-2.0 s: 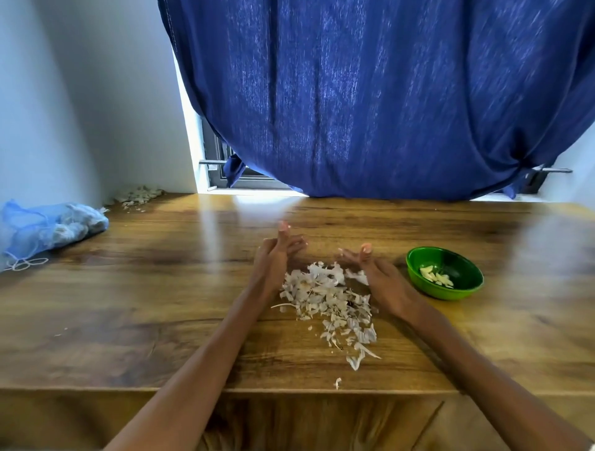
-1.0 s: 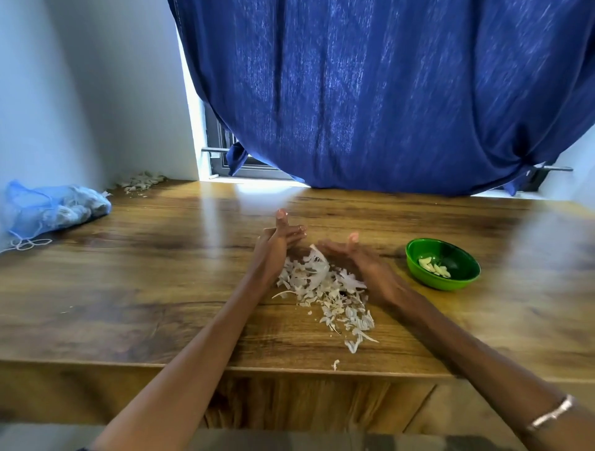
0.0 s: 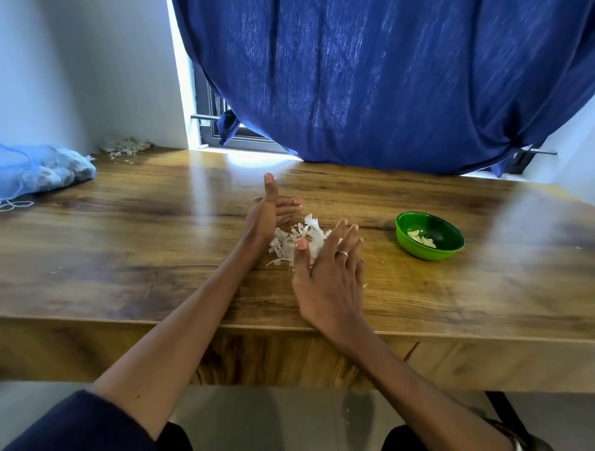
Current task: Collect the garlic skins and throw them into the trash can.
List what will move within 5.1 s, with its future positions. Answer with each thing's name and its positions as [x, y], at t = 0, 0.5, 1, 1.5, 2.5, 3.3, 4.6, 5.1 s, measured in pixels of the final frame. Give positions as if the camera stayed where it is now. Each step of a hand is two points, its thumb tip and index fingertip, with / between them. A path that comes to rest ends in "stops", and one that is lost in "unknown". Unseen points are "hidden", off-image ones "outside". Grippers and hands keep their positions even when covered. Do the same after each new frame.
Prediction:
pile of white garlic skins: [297, 242] [301, 249] [304, 247] [303, 244] [293, 237] [295, 233] [277, 209] [279, 213]
left hand: [268, 176]/[299, 204] [261, 176]/[296, 202] [263, 177]/[297, 203] [259, 175]/[292, 197] [248, 180]/[287, 196] [228, 195]/[270, 195] [267, 190]/[282, 182] [273, 191]/[282, 185]
right hand: [298, 240]/[345, 217] [333, 194]/[360, 194] [279, 285]/[337, 211] [286, 259]/[341, 209] [271, 252]/[293, 212] [309, 215]/[319, 213] [277, 191]/[273, 203] [282, 186]/[280, 190]

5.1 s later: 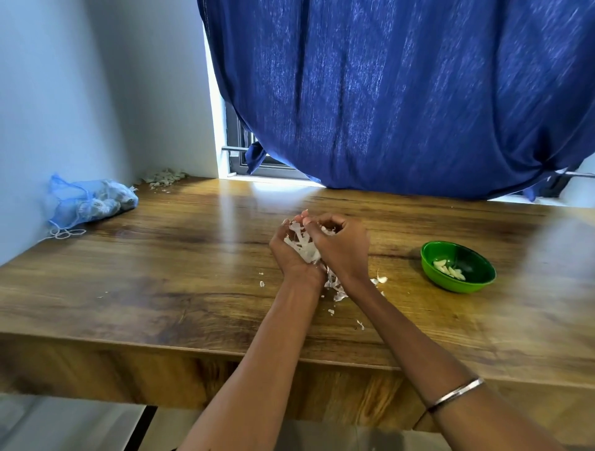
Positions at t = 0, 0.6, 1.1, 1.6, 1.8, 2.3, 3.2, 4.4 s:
left hand: [298, 221]/[307, 217] [294, 221]/[299, 216] [289, 218]/[297, 215] [289, 219]/[295, 217] [291, 219]/[298, 217] [290, 220]/[297, 218] [300, 225]/[310, 219] [294, 232]/[307, 217]
right hand: [307, 217]/[305, 222] [351, 229]/[346, 219] [325, 255]/[343, 239] [321, 265]/[316, 250] [327, 307]/[317, 246] [328, 286]/[325, 268] [300, 240]/[294, 228] [300, 230]/[292, 219]

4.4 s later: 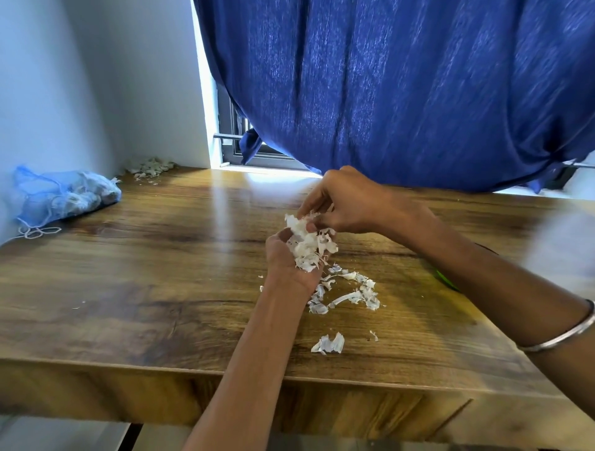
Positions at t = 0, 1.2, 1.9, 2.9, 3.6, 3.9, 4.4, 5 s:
pile of white garlic skins: [310, 245] [293, 242] [237, 230] [245, 232] [243, 231] [244, 232] stops
left hand: [297, 230]/[312, 213] [289, 225]/[304, 212] [233, 212]/[250, 203] [239, 215]/[257, 206] [239, 212]/[255, 203] [239, 213]/[255, 205] [243, 216]/[258, 207] [239, 218]/[255, 207]
right hand: [304, 228]/[295, 216] [362, 228]/[352, 231] [301, 262]/[290, 256] [321, 342]/[303, 334] [259, 273]/[255, 264] [317, 260]/[318, 258] [326, 279]/[316, 277] [377, 332]/[367, 291]

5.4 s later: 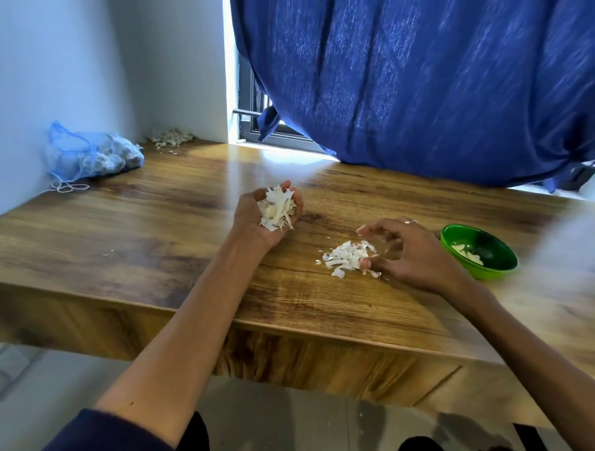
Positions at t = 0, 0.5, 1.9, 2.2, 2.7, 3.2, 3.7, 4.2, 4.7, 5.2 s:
pile of white garlic skins: [277, 207] [303, 213] [329, 219] [327, 219] [327, 219] [327, 215] [272, 202] [267, 205] [293, 208] [308, 212]
left hand: [275, 189]/[293, 182] [303, 196]/[318, 187] [329, 205]/[343, 196] [326, 204]/[340, 194] [326, 200]/[342, 189] [327, 200]/[343, 191] [271, 189]/[287, 178] [267, 191]/[279, 179] [291, 194]/[304, 184] [308, 197]/[319, 186]
right hand: [358, 263]/[357, 230] [337, 261]/[327, 250] [342, 190]/[337, 178] [339, 203]/[325, 194] [332, 204]/[320, 194] [345, 171]/[342, 166] [350, 241]/[336, 235] [315, 236]/[293, 226] [313, 270]/[306, 258] [358, 253]/[346, 246]

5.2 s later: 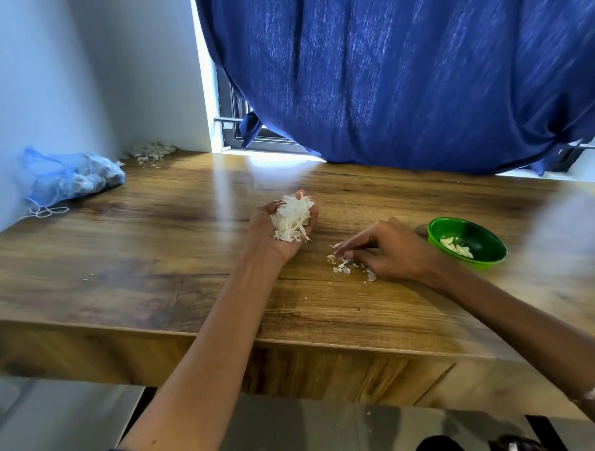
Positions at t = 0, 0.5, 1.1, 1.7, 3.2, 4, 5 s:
pile of white garlic skins: [292, 218] [307, 224] [307, 225] [309, 227] [378, 187] outside outside
left hand: [291, 203]/[301, 191] [305, 208]/[318, 199] [306, 207]/[321, 199] [308, 209]/[322, 202] [373, 174]/[387, 159] outside outside
right hand: [346, 255]/[333, 250] [372, 269]/[358, 258] [344, 256]/[325, 245] [352, 280]/[337, 268] [392, 178]/[398, 166] outside outside

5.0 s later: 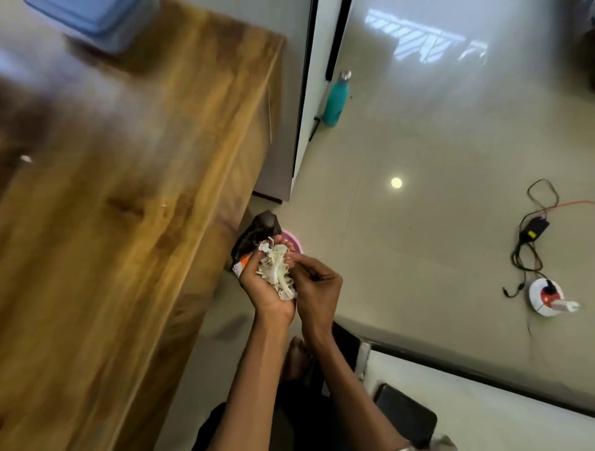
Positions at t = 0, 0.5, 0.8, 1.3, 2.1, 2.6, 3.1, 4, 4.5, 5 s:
pile of white garlic skins: [276, 269] [261, 266] [267, 265] [262, 253] stops
left hand: [268, 247]/[279, 240] [257, 258]/[265, 254] [252, 255]/[263, 252] [257, 260]/[264, 261] [265, 271]/[269, 266] [263, 264]/[270, 261] [268, 267]/[270, 259] [249, 249]/[274, 258] [240, 264]/[281, 268] [29, 396]/[113, 382]
right hand: [290, 266]/[290, 255] [272, 266]/[267, 263] [277, 263]/[277, 257] [281, 267]/[278, 265] [276, 264]/[275, 261] [280, 267]/[274, 263] [278, 266]/[275, 261] [278, 258]/[272, 257] [275, 276]/[268, 262] [57, 413]/[15, 401]

